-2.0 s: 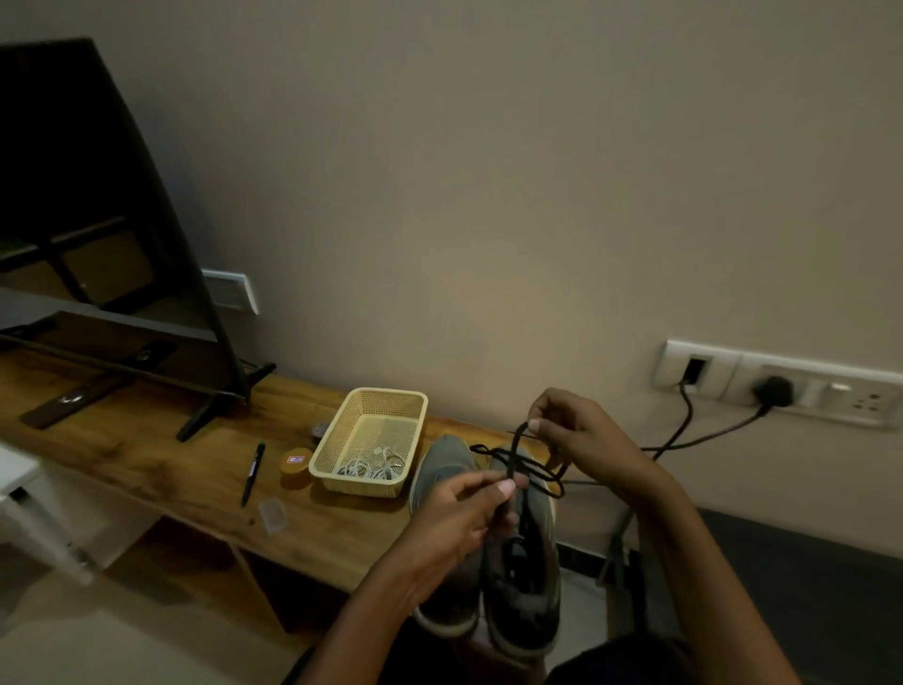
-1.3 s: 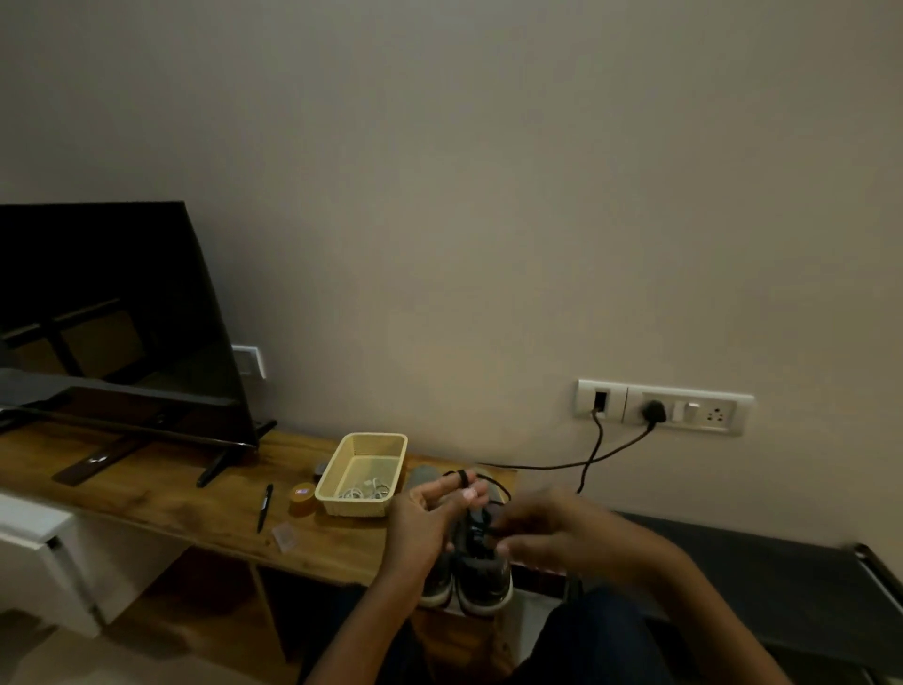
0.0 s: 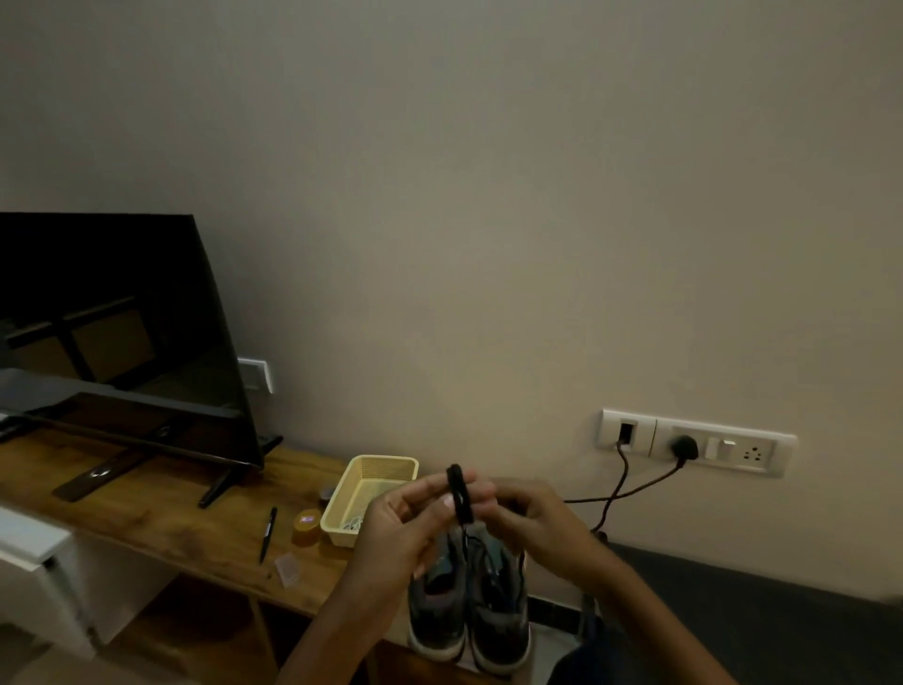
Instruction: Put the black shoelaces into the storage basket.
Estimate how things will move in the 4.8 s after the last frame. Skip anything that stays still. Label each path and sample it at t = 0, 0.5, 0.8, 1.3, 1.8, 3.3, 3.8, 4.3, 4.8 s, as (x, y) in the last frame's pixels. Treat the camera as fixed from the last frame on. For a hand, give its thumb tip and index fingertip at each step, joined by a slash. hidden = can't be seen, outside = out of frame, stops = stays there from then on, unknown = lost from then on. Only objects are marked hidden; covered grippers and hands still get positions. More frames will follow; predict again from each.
black shoelace: (460, 493) (496, 520) (462, 455) (485, 485) (474, 477) (467, 492) (445, 467) (464, 475) (470, 505)
left hand: (459, 500)/(473, 477) (487, 522)/(510, 509) (463, 461)/(477, 439) (485, 489)/(504, 478) (467, 479)/(486, 464) (461, 496)/(480, 487) (445, 466)/(462, 455) (465, 473)/(476, 465) (461, 498)/(484, 500)
right hand: (473, 503)/(457, 511) (501, 454)/(489, 456) (479, 498)/(461, 510) (495, 433)/(482, 431) (484, 472)/(467, 472) (486, 454)/(474, 458) (467, 527)/(452, 529) (495, 475)/(479, 472) (469, 471)/(456, 468)

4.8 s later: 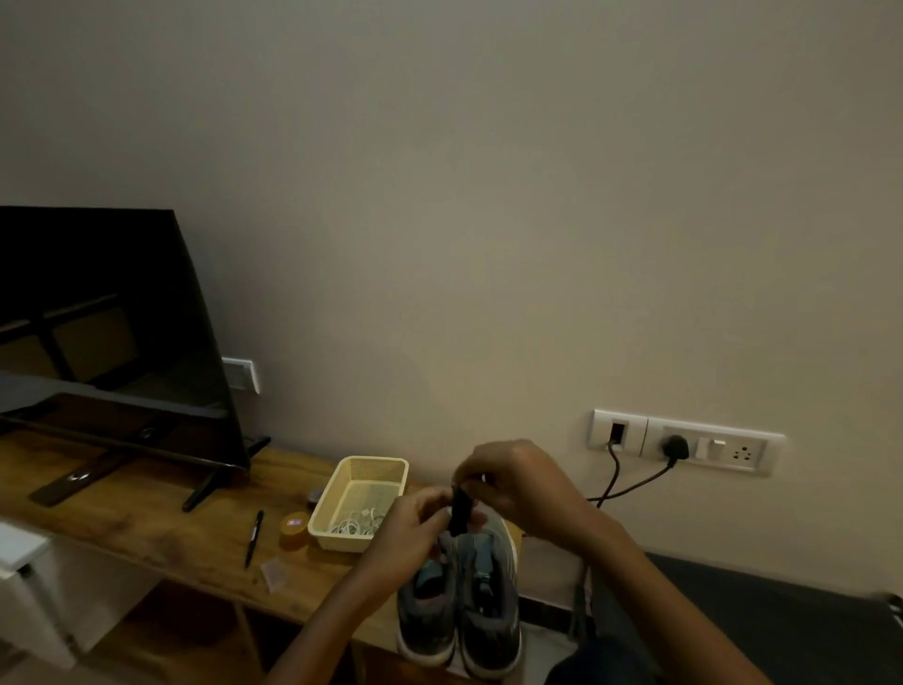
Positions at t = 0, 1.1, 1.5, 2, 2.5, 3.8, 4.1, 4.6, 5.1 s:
black shoelace: (460, 510) (362, 460) (362, 454) (371, 466) (368, 488) stops
black shoelace: hidden hidden hidden hidden hidden (482, 526) (501, 525) (488, 486) (493, 520)
left hand: (451, 502)/(475, 504) (376, 480)/(378, 477) (365, 476)/(371, 477) (373, 483)/(372, 477) (359, 484)/(363, 479) (470, 502)/(476, 490) (442, 462)/(454, 463) (442, 473)/(448, 476) (449, 481)/(480, 478)
right hand: (459, 475)/(446, 472) (381, 475)/(373, 471) (374, 468)/(366, 465) (379, 473)/(376, 471) (404, 454)/(393, 444) (489, 490)/(490, 493) (522, 431)/(520, 434) (466, 466)/(462, 470) (470, 491)/(455, 500)

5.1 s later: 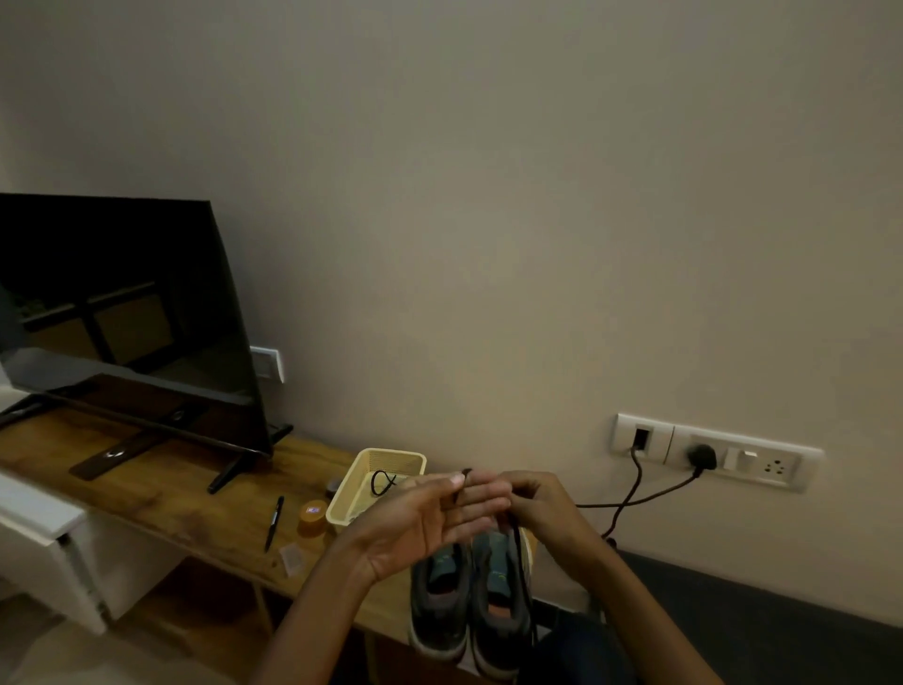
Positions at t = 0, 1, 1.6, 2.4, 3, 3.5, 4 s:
black shoelace: (511, 520) (465, 479) (461, 439) (466, 437) (480, 431) (508, 496) (469, 468)
left hand: (468, 478)/(499, 476) (462, 474)/(479, 461) (460, 440)/(479, 424) (468, 440)/(486, 423) (481, 432)/(499, 417) (509, 490)/(531, 490) (467, 467)/(489, 458)
right hand: (488, 489)/(473, 497) (484, 519)/(480, 542) (485, 491)/(475, 507) (485, 502)/(466, 509) (510, 477)/(491, 476) (508, 453)/(502, 448) (495, 495)/(484, 497)

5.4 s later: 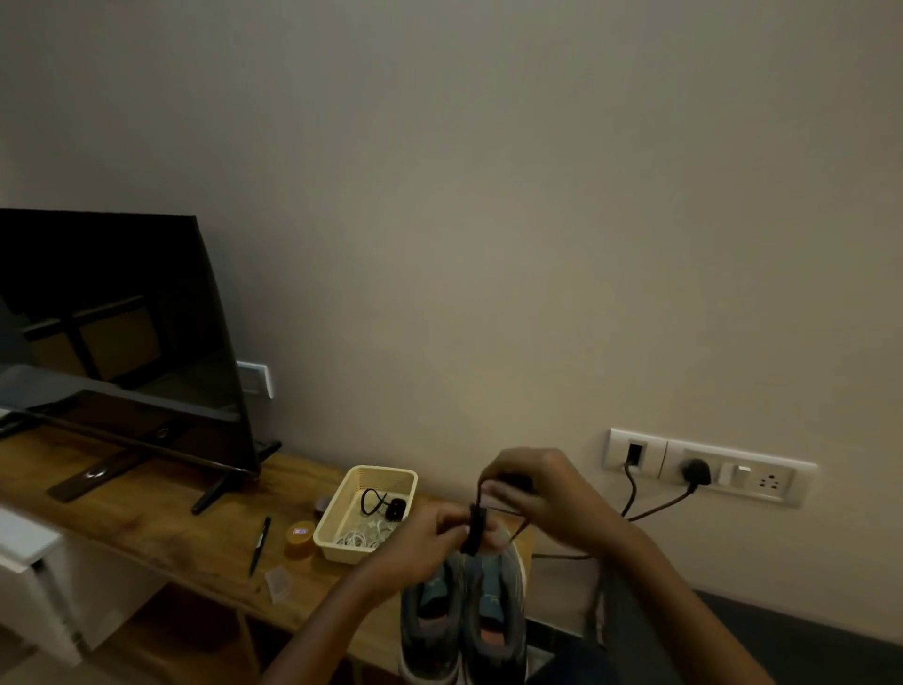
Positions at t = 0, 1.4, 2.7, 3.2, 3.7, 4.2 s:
black shoelace: (476, 528) (448, 556) (377, 510) (370, 516) (357, 527) (361, 493)
left hand: (474, 524)/(497, 524) (437, 528)/(458, 559) (360, 504)/(375, 510) (364, 509)/(377, 510) (365, 505)/(373, 510) (326, 505)/(330, 501)
right hand: (482, 482)/(473, 482) (467, 548)/(453, 539) (367, 511)/(358, 510) (366, 515)/(358, 510) (362, 524)/(354, 521) (369, 485)/(361, 484)

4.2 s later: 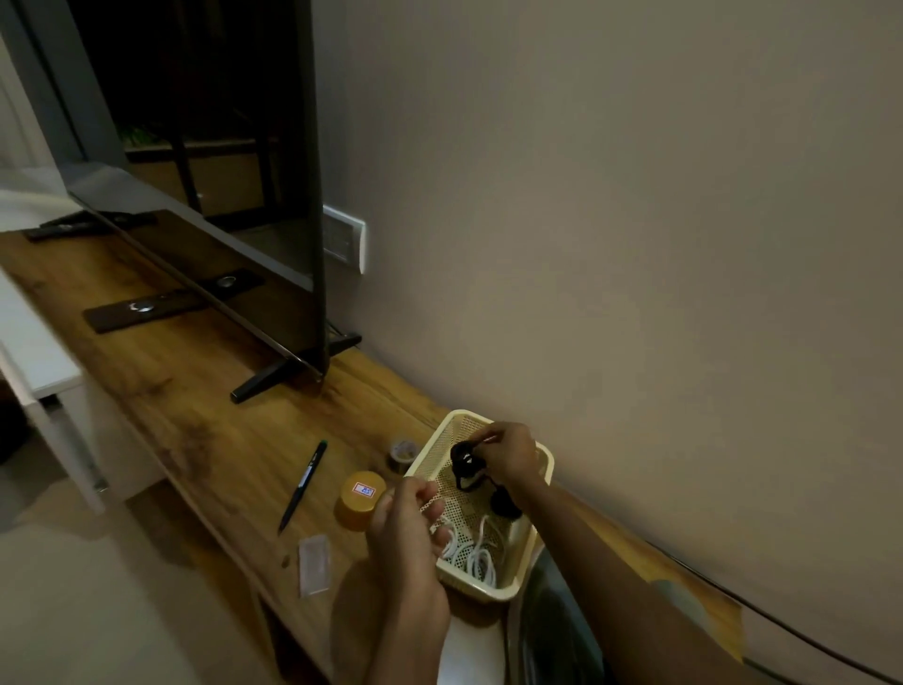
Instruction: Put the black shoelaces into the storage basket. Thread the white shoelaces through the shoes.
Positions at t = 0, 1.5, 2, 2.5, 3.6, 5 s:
white shoelace: (481, 561) (476, 562) (686, 546) (646, 552) (671, 563) (680, 616)
left hand: (421, 482)/(430, 481) (422, 481)/(430, 481) (651, 545)/(638, 507) (596, 518)/(590, 521) (447, 502)/(450, 488) (608, 602)/(593, 606)
right hand: (480, 450)/(469, 444) (486, 539)/(481, 528) (657, 533)/(660, 534) (694, 556)/(695, 557) outside (695, 582)/(665, 566)

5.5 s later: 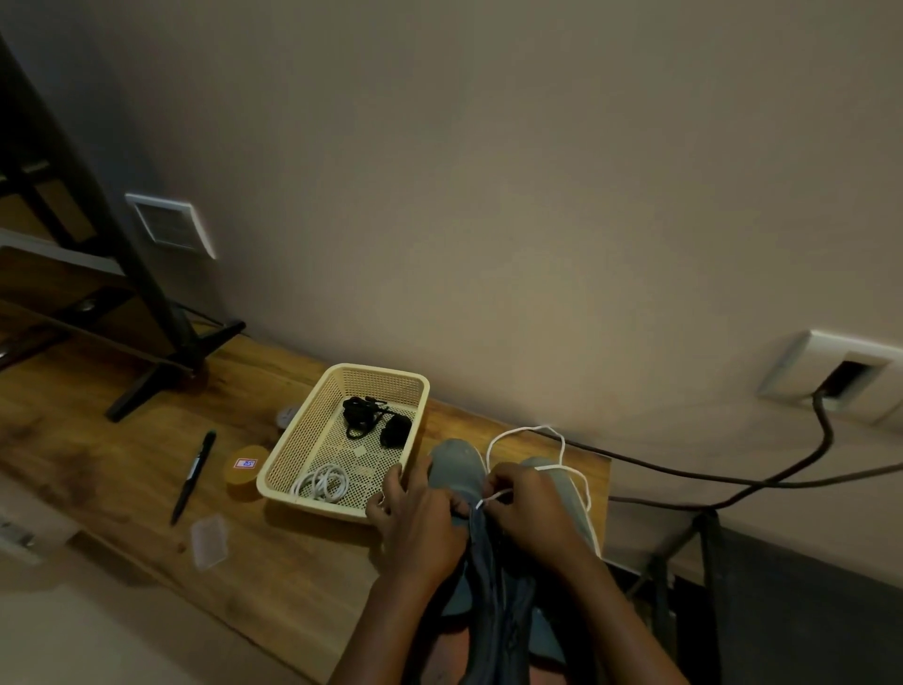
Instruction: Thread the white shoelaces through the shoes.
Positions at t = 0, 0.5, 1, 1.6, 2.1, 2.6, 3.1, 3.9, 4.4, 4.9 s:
white shoelace: (533, 446) (533, 446) (529, 440) (526, 440) (520, 439) (496, 457) (496, 458) (468, 506) (467, 512) (433, 481)
left hand: (470, 515)/(473, 505) (471, 512)/(473, 495) (470, 502)/(470, 498) (461, 494)/(461, 490) (452, 482)/(449, 463) (394, 461)/(398, 452) (457, 491)/(452, 491) (422, 472)/(423, 466) (461, 504)/(459, 487) (372, 427)/(373, 431)
right hand: (489, 502)/(483, 501) (480, 506)/(470, 508) (485, 485)/(477, 479) (463, 494)/(489, 506) (460, 503)/(483, 500) (480, 510)/(488, 504) (473, 509)/(484, 509) (479, 511)/(486, 504) (478, 508)/(483, 509) (472, 506)/(483, 507)

